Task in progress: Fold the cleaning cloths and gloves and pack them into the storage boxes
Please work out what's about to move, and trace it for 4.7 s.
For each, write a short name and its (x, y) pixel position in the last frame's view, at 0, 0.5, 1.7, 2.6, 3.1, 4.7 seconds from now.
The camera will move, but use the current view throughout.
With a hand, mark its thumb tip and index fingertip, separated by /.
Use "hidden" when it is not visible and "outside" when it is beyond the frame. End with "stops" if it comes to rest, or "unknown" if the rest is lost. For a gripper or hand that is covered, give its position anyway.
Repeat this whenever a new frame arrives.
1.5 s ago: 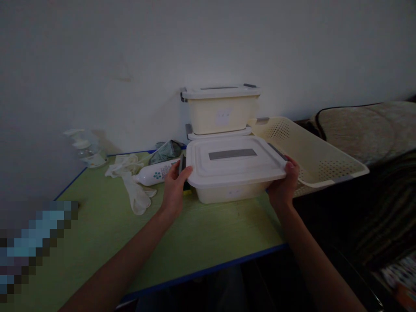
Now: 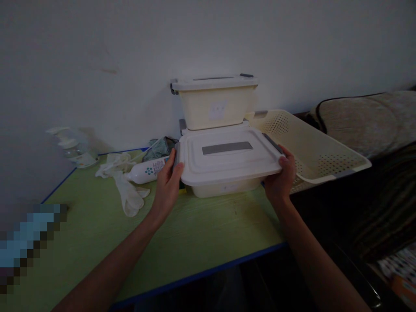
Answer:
left hand: (181, 161)/(175, 147) (194, 165)/(177, 146) (191, 166)/(179, 145) (221, 150)/(213, 131) (224, 156)/(215, 138) (201, 124)/(189, 110)
right hand: (280, 158)/(280, 147) (280, 156)/(278, 146) (284, 156)/(273, 142) (238, 143)/(239, 131) (235, 149)/(234, 138) unknown

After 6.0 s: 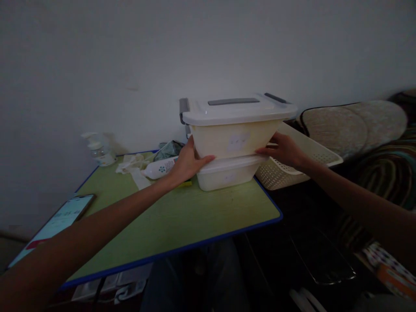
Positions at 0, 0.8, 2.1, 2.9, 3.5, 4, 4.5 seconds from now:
shallow cream storage box with white lid: (228, 171) (229, 171) (229, 128) (217, 119) (217, 115) stops
deep cream storage box with white lid: (237, 129) (233, 131) (238, 45) (219, 62) (218, 66) (217, 66) (216, 68)
left hand: (213, 156)/(201, 137) (211, 171)/(196, 143) (207, 115)/(203, 87) (200, 106)/(199, 91) (202, 104)/(200, 94) (201, 105)/(197, 97) (202, 105)/(194, 96)

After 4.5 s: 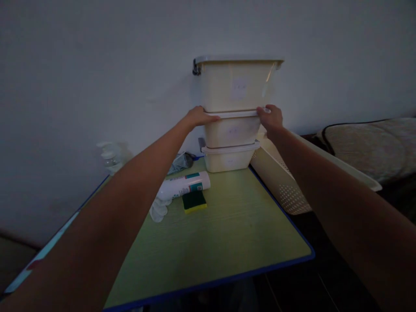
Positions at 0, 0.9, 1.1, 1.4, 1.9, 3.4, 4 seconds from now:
white bottle with teal label: (185, 185) (178, 186) (178, 185) (178, 185) (179, 180) (218, 162) (218, 163)
left hand: (221, 120)/(211, 111) (174, 194)/(170, 178) (171, 197)/(165, 178) (171, 197)/(156, 173) (171, 190)/(142, 171) (170, 195)/(163, 173) (183, 210)/(189, 201)
right hand: (256, 106)/(260, 106) (195, 178)/(191, 174) (192, 181)/(190, 172) (190, 187)/(190, 172) (193, 189)/(194, 168) (207, 173)/(221, 169) (208, 173)/(222, 169)

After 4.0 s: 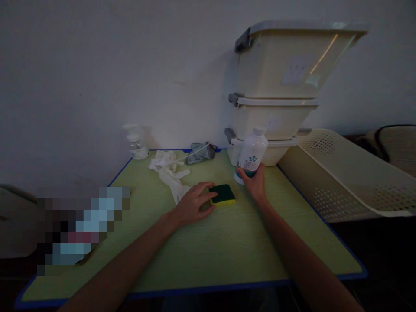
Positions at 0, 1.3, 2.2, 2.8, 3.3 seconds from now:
white bottle with teal label: (251, 158) (251, 157) (247, 159) (224, 161) (205, 148)
green and yellow sponge: (222, 195) (219, 190) (197, 176) (201, 171) (193, 164)
left hand: (212, 204)/(218, 195) (208, 192)/(210, 194) (197, 186)/(200, 187) (198, 187)/(202, 180) (208, 180)/(215, 180)
right hand: (237, 167)/(252, 164) (238, 168)/(251, 164) (233, 174)/(245, 164) (216, 179)/(222, 165) (205, 168)/(212, 150)

